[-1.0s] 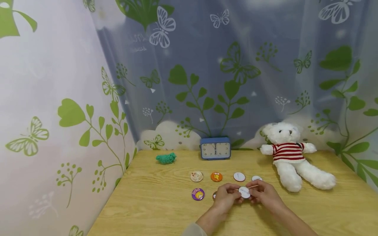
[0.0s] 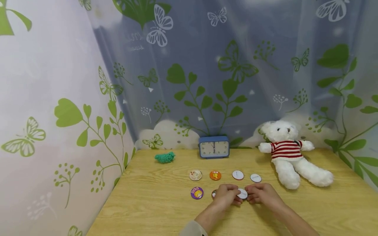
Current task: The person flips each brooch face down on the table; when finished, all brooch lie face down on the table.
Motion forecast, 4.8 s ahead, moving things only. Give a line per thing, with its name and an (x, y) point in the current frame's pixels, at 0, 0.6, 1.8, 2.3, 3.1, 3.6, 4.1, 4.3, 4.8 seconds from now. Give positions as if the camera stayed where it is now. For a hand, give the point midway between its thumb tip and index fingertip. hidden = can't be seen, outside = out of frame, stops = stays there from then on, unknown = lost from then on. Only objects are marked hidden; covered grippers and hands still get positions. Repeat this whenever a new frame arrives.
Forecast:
left hand: (238, 186) (237, 186) (227, 180) (215, 180) (210, 187) (212, 188) stops
right hand: (244, 185) (244, 184) (236, 179) (228, 180) (222, 184) stops

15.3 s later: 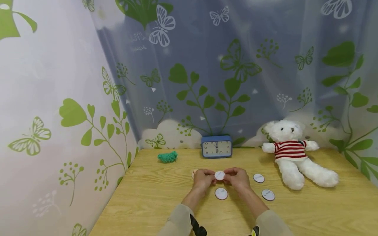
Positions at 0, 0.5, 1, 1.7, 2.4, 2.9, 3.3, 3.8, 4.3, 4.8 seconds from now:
left hand: (214, 172) (214, 173) (214, 173) (213, 173) (207, 166) (191, 164) (187, 166) (191, 167) stops
right hand: (223, 171) (224, 171) (224, 169) (226, 168) (219, 164) (210, 166) (206, 165) (205, 165) stops

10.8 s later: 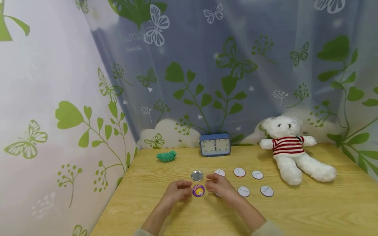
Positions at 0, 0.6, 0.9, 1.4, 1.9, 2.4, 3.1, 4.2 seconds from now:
right hand: (205, 177) (202, 181) (202, 182) (202, 181) (201, 182) (200, 186) (200, 182) (198, 183)

